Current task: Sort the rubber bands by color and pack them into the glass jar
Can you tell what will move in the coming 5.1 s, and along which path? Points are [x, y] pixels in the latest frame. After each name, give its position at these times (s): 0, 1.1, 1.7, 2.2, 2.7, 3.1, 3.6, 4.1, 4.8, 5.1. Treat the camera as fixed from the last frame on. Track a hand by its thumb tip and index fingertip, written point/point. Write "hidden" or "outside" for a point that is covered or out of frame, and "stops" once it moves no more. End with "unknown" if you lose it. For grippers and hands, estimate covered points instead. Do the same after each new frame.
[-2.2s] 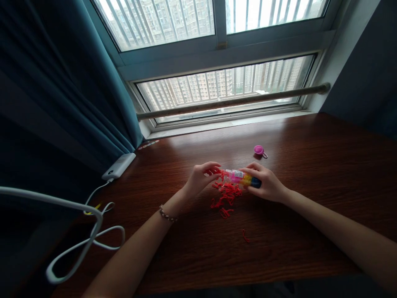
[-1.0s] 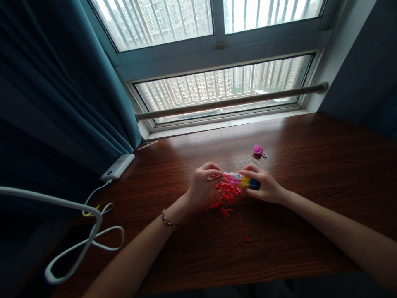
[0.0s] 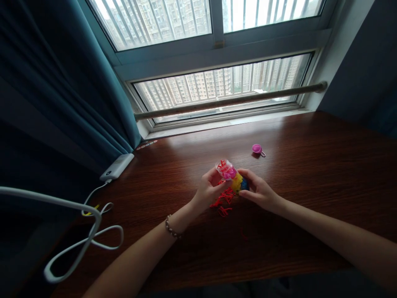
small clear jar with colorful bands: [232, 176] [212, 167] [214, 169] [214, 170] [214, 169] [212, 168] [214, 171] [221, 176] [232, 155] [232, 154]
bunch of red rubber bands: [224, 199] [224, 199] [224, 199] [224, 199] [224, 199] [224, 199] [224, 199] [224, 199] [219, 189] [219, 192]
left hand: [231, 181]/[229, 170] [212, 172]/[211, 162] [213, 174]/[213, 165] [214, 175]/[213, 165] [214, 174]/[213, 165] [213, 173]/[211, 164] [215, 176]/[214, 165] [218, 180]/[217, 166] [218, 202]/[221, 184] [214, 194]/[216, 195]
right hand: [238, 194]/[235, 174] [225, 172]/[225, 171] [226, 168]/[228, 164] [230, 166]/[228, 164] [231, 166]/[227, 163] [230, 171]/[225, 157] [228, 173]/[224, 157] [221, 181]/[220, 160] [229, 165]/[231, 157] [230, 164]/[232, 156]

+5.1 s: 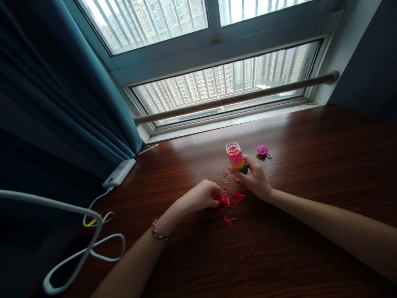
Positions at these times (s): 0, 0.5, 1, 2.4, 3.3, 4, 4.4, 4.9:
small clear jar with colorful bands: [236, 158] [234, 167] [230, 175] [236, 163] [236, 163] [232, 170] [229, 174] [231, 174]
bunch of red rubber bands: [223, 200] [211, 173] [215, 176] [228, 207] [226, 206] [212, 173] [215, 177] [217, 175]
left hand: [218, 203]/[220, 204] [212, 174]/[212, 173] [217, 178]/[215, 176] [227, 189]/[231, 177] [226, 214]/[232, 206] [213, 174]/[212, 173] [216, 178]/[217, 175] [216, 178]/[217, 175]
right hand: [234, 170]/[236, 161] [237, 172]/[236, 162] [235, 179]/[231, 168] [239, 169]/[237, 158] [238, 169]/[237, 159] [237, 176]/[233, 165] stops

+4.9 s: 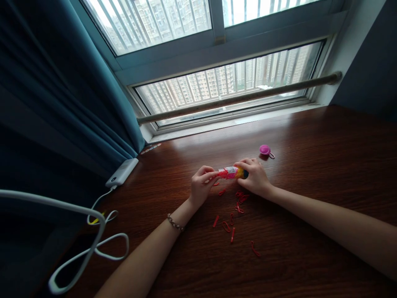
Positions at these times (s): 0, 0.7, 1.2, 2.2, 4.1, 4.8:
small clear jar with colorful bands: [233, 173] [233, 172] [233, 171] [236, 168] hidden [206, 163]
bunch of red rubber bands: [220, 175] [220, 174] [224, 172] [227, 168] [235, 201] [239, 192]
left hand: [219, 177]/[220, 175] [217, 175]/[217, 172] [218, 177]/[217, 170] [217, 180]/[216, 167] unknown
right hand: [239, 177]/[234, 166] [239, 177]/[233, 166] [239, 177]/[234, 165] [240, 174]/[235, 163] [215, 280]/[196, 258] [212, 213]/[210, 213]

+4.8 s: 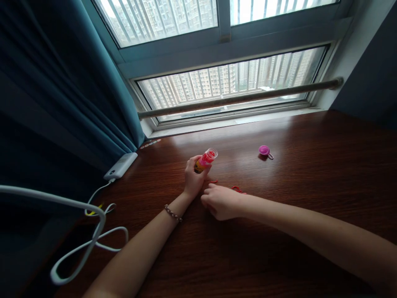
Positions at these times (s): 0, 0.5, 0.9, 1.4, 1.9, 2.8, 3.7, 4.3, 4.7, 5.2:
small clear jar with colorful bands: [206, 161] [206, 162] [206, 161] [210, 163] [214, 166] [227, 182] [226, 180] [220, 173] [219, 172] [216, 173]
bunch of red rubber bands: [237, 190] [236, 198] [235, 205] [243, 193] [242, 203] [240, 181] [229, 181] [224, 170] [223, 169] [234, 200]
left hand: [209, 166]/[203, 158] [210, 166]/[203, 158] [210, 166]/[203, 158] [212, 169]/[207, 159] [216, 172]/[213, 162] [225, 188]/[226, 176] [226, 186]/[225, 175] [222, 179]/[219, 169] [221, 177]/[217, 168] [222, 177]/[220, 165]
right hand: [210, 209]/[208, 209] [220, 208]/[223, 200] [212, 201]/[215, 191] [236, 195]/[237, 190] [243, 210]/[241, 205] [243, 180]/[246, 180] [242, 189]/[236, 169] [250, 177]/[244, 170] [237, 197]/[229, 194] [240, 191]/[232, 187]

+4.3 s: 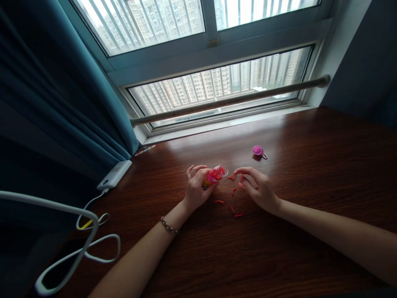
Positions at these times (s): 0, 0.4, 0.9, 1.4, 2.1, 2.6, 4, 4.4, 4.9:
small clear jar with colorful bands: [214, 176] [212, 175] [209, 176] [244, 164] [240, 165] [235, 174] [234, 174] [237, 172] [237, 172]
bunch of red rubber bands: [218, 173] [217, 172] [228, 203] [232, 206] [237, 202] [214, 178] [216, 182] [220, 183] [220, 184]
left hand: [216, 182]/[213, 173] [215, 181]/[210, 171] [216, 181]/[213, 168] [229, 205]/[224, 183] [234, 207]/[236, 209] [216, 177]/[216, 176] [213, 177]/[215, 175] [219, 185]/[218, 185] [221, 186]/[222, 186]
right hand: [244, 179]/[236, 172] [231, 200]/[223, 198] [234, 193]/[225, 190] [239, 175]/[241, 164] [236, 178]/[239, 169] [244, 178]/[237, 165] stops

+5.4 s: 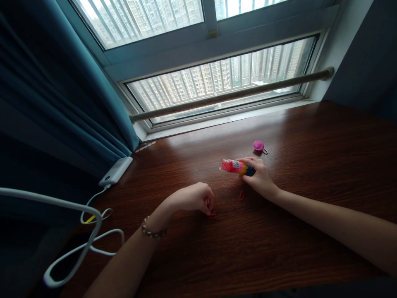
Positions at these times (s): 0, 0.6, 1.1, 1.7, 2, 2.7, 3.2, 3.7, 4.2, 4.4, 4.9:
small clear jar with colorful bands: [238, 167] [237, 167] [238, 167] [237, 168] [237, 169] [237, 172] [236, 173] [238, 168] [215, 160] [218, 163] [222, 168]
pink lid with loop: [258, 146] [258, 146] [258, 146] [258, 146] [258, 146] [258, 146] [258, 146] [258, 146] [258, 146] [258, 145] [241, 166]
bunch of red rubber bands: [211, 212] [239, 196] [245, 196] [223, 167] [227, 169] [227, 172] [228, 175] [230, 165] [218, 156] [222, 161] [227, 166]
left hand: [211, 215]/[211, 213] [235, 197]/[238, 198] [245, 199]/[245, 199] [222, 169]/[222, 168] [222, 173]/[227, 169] [223, 171]/[217, 161] [228, 175]/[226, 170] [229, 175]/[226, 161] [221, 168]/[216, 158] [222, 170]/[215, 160] [222, 174]/[219, 164]
right hand: [244, 174]/[237, 162] [244, 174]/[237, 161] [245, 174]/[238, 161] [245, 174]/[238, 162] [245, 173]/[238, 162] [244, 175]/[235, 164] [242, 177]/[234, 166] [239, 177]/[236, 163] [250, 155]/[249, 141] [256, 153]/[252, 143] [240, 172]/[239, 160]

